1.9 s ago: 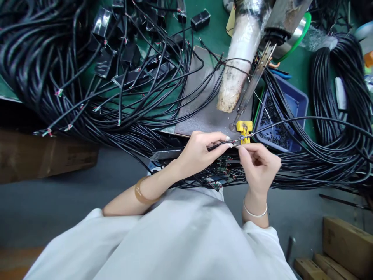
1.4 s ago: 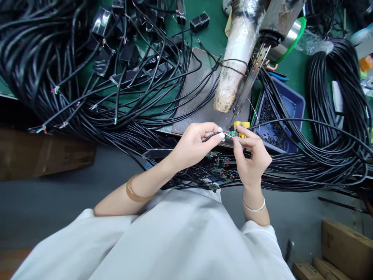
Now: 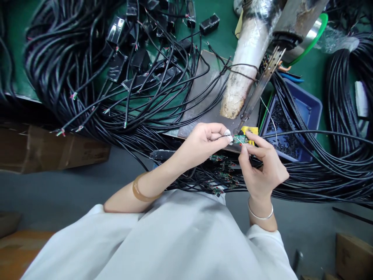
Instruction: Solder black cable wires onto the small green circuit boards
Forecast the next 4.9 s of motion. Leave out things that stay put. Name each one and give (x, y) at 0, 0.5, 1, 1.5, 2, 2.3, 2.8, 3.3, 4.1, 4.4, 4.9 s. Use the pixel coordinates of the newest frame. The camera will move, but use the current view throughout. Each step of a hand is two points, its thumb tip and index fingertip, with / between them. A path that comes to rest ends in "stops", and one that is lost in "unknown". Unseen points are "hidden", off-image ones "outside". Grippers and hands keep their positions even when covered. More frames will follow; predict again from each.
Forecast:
green circuit board with long black cable: (240, 139) (238, 141) (240, 140) (240, 137) (242, 138) (240, 139) (238, 141) (228, 199) hidden hidden hidden
short black cable with stripped ends: (219, 137) (219, 143) (218, 139) (219, 137) (219, 137) (218, 136) (217, 137) (211, 193) hidden hidden hidden
short black cable with stripped ends: hidden hidden hidden hidden hidden hidden hidden hidden hidden (189, 103) outside
thin silver solder wire: (270, 115) (268, 116) (270, 115) (270, 115) (272, 116) (270, 116) (271, 121) (305, 141) (291, 126) (297, 125) (326, 131)
left hand: (234, 139)/(228, 144) (223, 145)/(228, 141) (234, 141)/(231, 143) (234, 137)/(231, 140) (235, 138)/(231, 141) (233, 139)/(229, 142) (233, 140)/(226, 143) (212, 200)/(212, 207) (116, 53)/(134, 68) (191, 109)/(189, 113) (140, 70)/(140, 74)
right hand: (242, 148)/(244, 150) (243, 149)/(242, 150) (244, 147)/(244, 149) (242, 145)/(243, 147) (243, 146)/(244, 149) (241, 146)/(243, 150) (239, 151)/(241, 155) (277, 183)/(267, 186) (263, 154)/(267, 154) (271, 154)/(275, 155) (323, 167)/(328, 167)

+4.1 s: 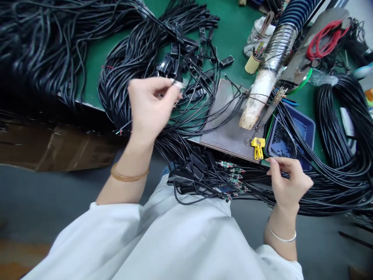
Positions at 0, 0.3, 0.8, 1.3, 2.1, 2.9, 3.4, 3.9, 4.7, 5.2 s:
short black cable with stripped ends: hidden (213, 117) (194, 64) (251, 181) (214, 161) (215, 151) (232, 158) (226, 155) (231, 161) (227, 157)
thin silver solder wire: (291, 138) (296, 137) (318, 142) (303, 129) (290, 117) hidden hidden (316, 139) (296, 142) (286, 138)
left hand: (177, 83)/(182, 92) (214, 121)/(212, 125) (201, 96)/(201, 99) (257, 199)/(248, 204) (230, 164)/(227, 165) (236, 152)/(230, 155) (250, 165)/(247, 159) (251, 161)/(237, 166) (253, 165)/(243, 172) (251, 162)/(239, 167)
right hand: (270, 160)/(273, 161) (277, 160)/(280, 161) (319, 169)/(322, 169) unknown

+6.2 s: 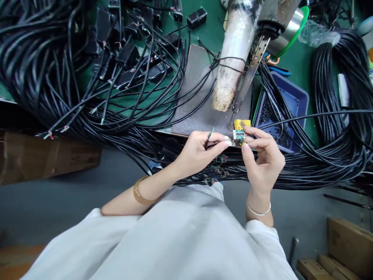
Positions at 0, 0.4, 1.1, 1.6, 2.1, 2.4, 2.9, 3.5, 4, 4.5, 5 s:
short black cable with stripped ends: (210, 144) (209, 146) (205, 137) (205, 131) (204, 129) (203, 131) (205, 130) (208, 146) (215, 157) (212, 153) (212, 150)
green circuit board with long black cable: (239, 135) (244, 144) (233, 133) (235, 127) (235, 125) (232, 125) (235, 124) (234, 147) (255, 166) (237, 151) (233, 148)
thin silver solder wire: (280, 113) (291, 115) (271, 111) (275, 108) (278, 106) (273, 108) (277, 106) (289, 114) (295, 112) (286, 116) (283, 115)
left hand: (231, 144)/(230, 149) (230, 145)/(229, 146) (227, 137)/(223, 145) (227, 130)/(225, 138) (225, 129)/(222, 136) (226, 131)/(223, 138) (226, 128)/(222, 136) (233, 152)/(228, 158) (228, 144)/(227, 159) (228, 154)/(232, 154) (226, 153)/(229, 155)
right hand: (242, 146)/(246, 147) (247, 149)/(252, 153) (233, 146)/(235, 148) (235, 140)/(235, 143) (234, 139)/(233, 140) (233, 140)/(231, 142) (234, 137)/(233, 139) (239, 143)/(239, 141) (255, 149)/(258, 154) (242, 138)/(244, 144) (238, 138)/(240, 143)

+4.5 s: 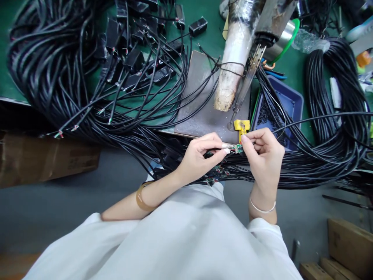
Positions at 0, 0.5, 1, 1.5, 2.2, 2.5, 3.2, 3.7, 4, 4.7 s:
short black cable with stripped ends: (214, 151) (214, 149) (214, 145) (211, 134) (213, 126) (213, 125) (214, 126) (213, 127) stops
green circuit board with long black cable: (238, 149) (234, 147) (233, 144) (232, 133) (235, 123) (235, 123) (235, 125) (236, 125) (233, 127) (235, 124)
thin silver solder wire: (283, 115) (280, 115) (281, 114) (279, 114) (276, 108) stops
left hand: (229, 152)/(233, 152) (227, 151)/(230, 153) (228, 148)/(230, 152) (224, 137)/(223, 143) (228, 128)/(230, 133) (229, 127)/(231, 132) (227, 128)/(227, 135) (227, 128)/(227, 137) (226, 130)/(227, 138) (227, 128)/(227, 132)
right hand: (242, 137)/(244, 142) (238, 136)/(240, 141) (238, 132)/(238, 138) (257, 150)/(266, 141) (236, 137)/(237, 138) (235, 138)/(236, 138) (235, 137)/(235, 137) (234, 136)/(236, 137) (234, 138)/(237, 140) (235, 136)/(235, 137)

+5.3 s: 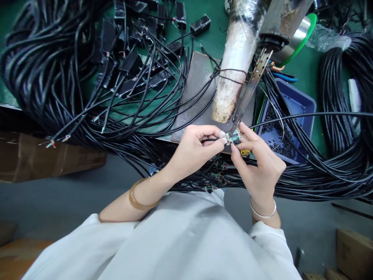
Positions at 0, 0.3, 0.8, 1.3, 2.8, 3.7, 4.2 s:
short black cable with stripped ends: (210, 140) (211, 140) (211, 141) (211, 140) (210, 140) (208, 144) (207, 147)

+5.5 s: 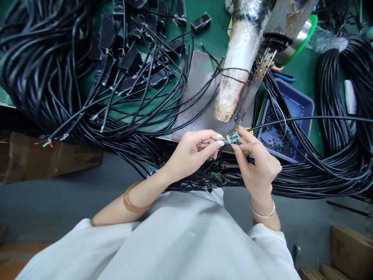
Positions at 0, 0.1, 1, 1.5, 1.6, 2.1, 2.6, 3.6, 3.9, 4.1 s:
short black cable with stripped ends: (207, 145) (207, 145) (208, 142) (207, 142) (208, 143) (207, 147) (208, 158) (215, 167) (214, 168) (213, 164)
green circuit board with long black cable: (234, 138) (234, 138) (236, 135) (235, 135) (236, 135) (236, 139) (231, 158) (235, 162) stops
thin silver solder wire: (284, 119) (284, 119) (286, 118) (283, 119) (286, 119) (285, 122) (282, 131) (280, 137) (285, 141) (284, 142)
left hand: (225, 144)/(223, 149) (225, 144)/(227, 145) (228, 139)/(230, 143) (227, 140)/(230, 143) (228, 139)/(230, 142) (225, 146)/(222, 146) (218, 159)/(214, 170) (220, 168)/(222, 173) (219, 168)/(222, 171) (221, 168)/(223, 167)
right hand: (234, 147)/(237, 151) (234, 147)/(237, 151) (234, 146)/(238, 149) (234, 146)/(237, 150) (235, 146)/(238, 150) (236, 149)/(238, 153) (236, 157)/(240, 160) (239, 156)/(243, 158) (243, 159)/(246, 160) (242, 158)/(246, 159)

